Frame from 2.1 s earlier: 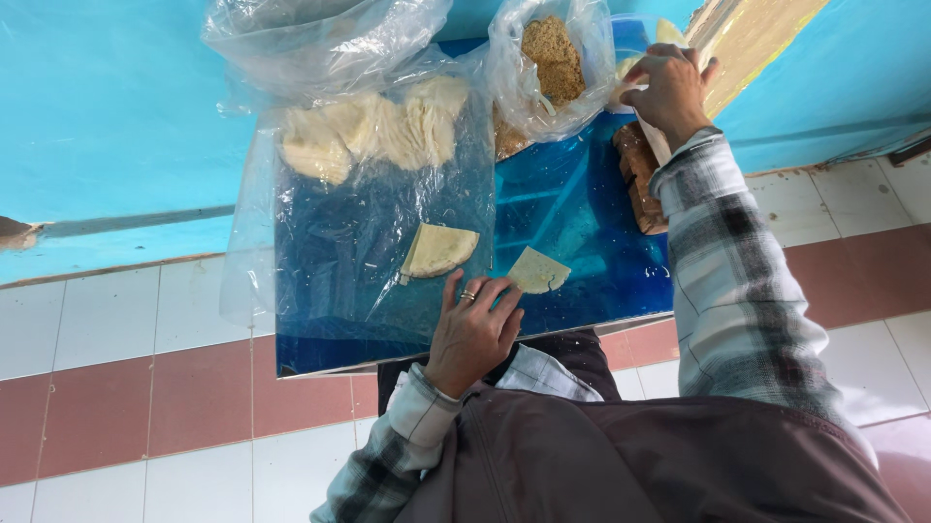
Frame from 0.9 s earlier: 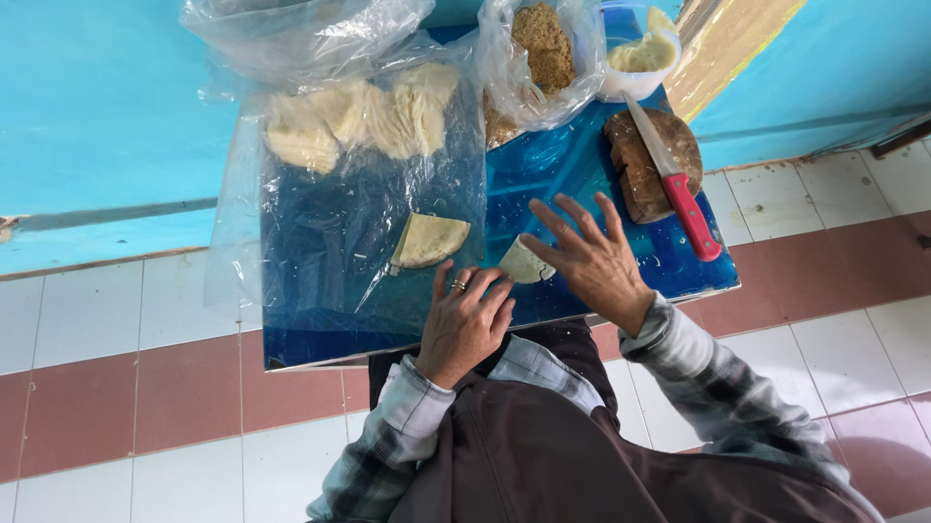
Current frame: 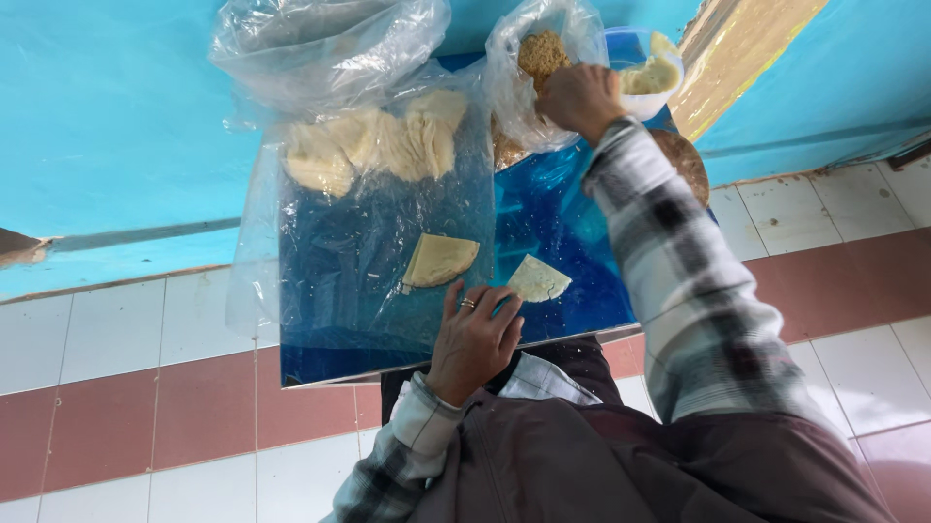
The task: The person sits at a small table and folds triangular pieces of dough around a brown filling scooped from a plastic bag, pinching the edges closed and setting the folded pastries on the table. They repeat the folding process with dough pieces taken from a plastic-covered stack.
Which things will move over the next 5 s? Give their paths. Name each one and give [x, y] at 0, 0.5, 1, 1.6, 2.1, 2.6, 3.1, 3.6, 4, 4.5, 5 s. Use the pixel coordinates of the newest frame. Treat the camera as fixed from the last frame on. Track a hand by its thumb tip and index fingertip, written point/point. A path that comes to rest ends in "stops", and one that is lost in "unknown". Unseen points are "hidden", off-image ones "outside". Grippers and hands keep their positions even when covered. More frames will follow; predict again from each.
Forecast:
small pale plastic spoon: hidden hidden [552, 85] [547, 107] [579, 82] [575, 204] [566, 273] [563, 276] [565, 280] [565, 89] [555, 109]
left hand: [519, 321]/[517, 300] [524, 323]/[521, 301] [519, 321]/[519, 301] [515, 318]/[515, 299] [516, 318]/[514, 301] [500, 300]/[497, 287] [503, 291]/[496, 288] [507, 289]/[501, 288] [507, 288]/[502, 287] [512, 291]/[508, 283] [519, 289]/[517, 282]
right hand: [548, 104]/[555, 102] [564, 87]/[567, 90] [572, 75]/[567, 72] [567, 93]/[565, 97] [605, 84]/[600, 88] [617, 208]/[609, 208] [598, 281]/[594, 270] [609, 291]/[592, 274] [611, 296]/[592, 276] [586, 99]/[571, 80] [567, 283]/[576, 277]

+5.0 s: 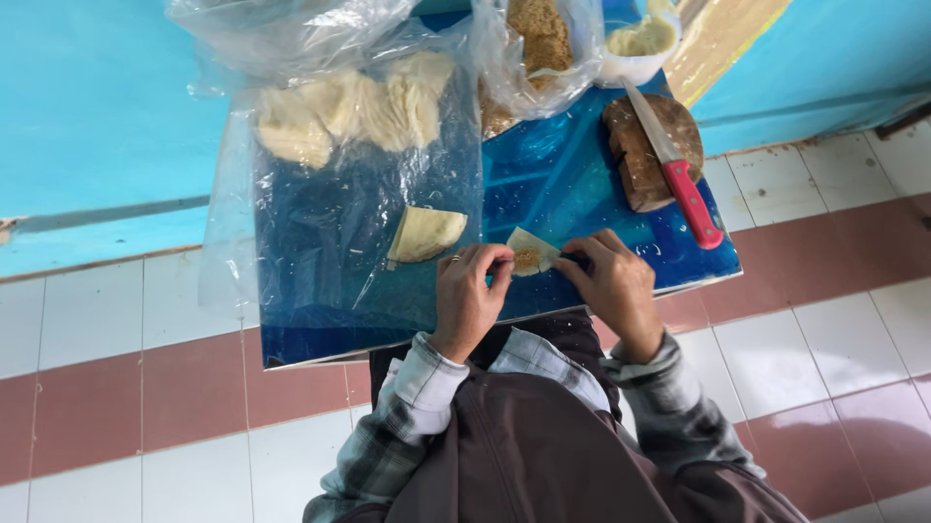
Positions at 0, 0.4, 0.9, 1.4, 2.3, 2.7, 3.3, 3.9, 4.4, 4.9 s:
triangular dough wrapper: [529, 253] [527, 253] [520, 251] [520, 244] [515, 242] [515, 239] [513, 239] [515, 235] [516, 231] [525, 223]
left hand: [509, 264]/[507, 257] [510, 261]/[508, 248] [508, 271]/[517, 252] [510, 253]/[510, 248] [511, 256]/[507, 252] [508, 243]/[503, 240] [507, 242]/[506, 241] [504, 241]/[505, 238] [506, 231]/[510, 220] [519, 227]/[512, 226]
right hand: [558, 257]/[566, 251] [548, 260]/[555, 251] [529, 282]/[530, 257] [522, 261]/[523, 250] [517, 253]/[520, 242] [517, 261]/[523, 249] [515, 255]/[519, 245] [520, 246]/[524, 238] [524, 243]/[520, 223] [541, 224]/[540, 194]

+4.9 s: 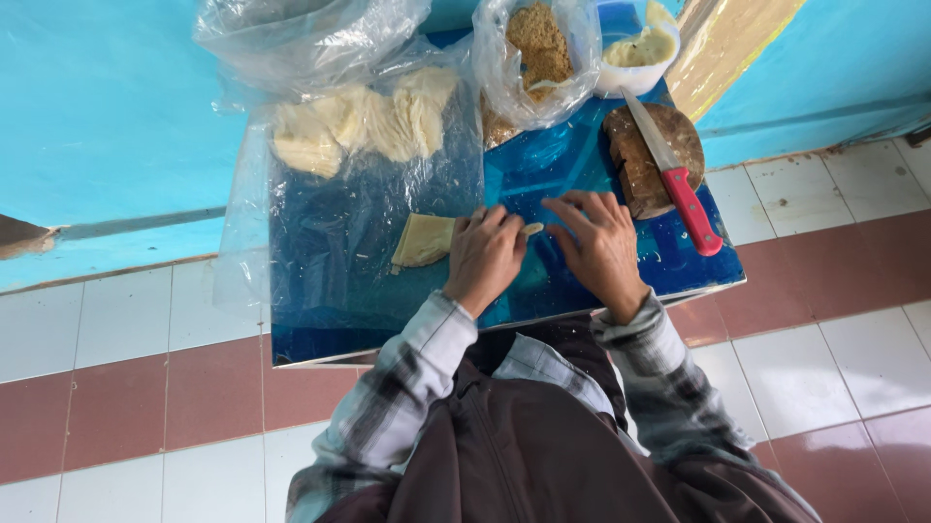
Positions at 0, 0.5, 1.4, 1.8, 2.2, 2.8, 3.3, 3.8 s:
triangular dough wrapper: hidden hidden [424, 236] [423, 235] [443, 221] [514, 248] [523, 253] [523, 253]
left hand: [524, 234]/[516, 233] outside [410, 257]/[402, 247] [424, 269]/[420, 256] [424, 268]/[420, 252] [450, 273]/[449, 256] [509, 290]/[508, 270] [510, 290]/[511, 268]
right hand: [544, 231]/[543, 202] [584, 254]/[584, 235] [431, 243]/[434, 235] [431, 237]/[434, 227] [461, 192]/[459, 192] [517, 263]/[513, 245] [638, 79]/[645, 51] [668, 65]/[656, 65]

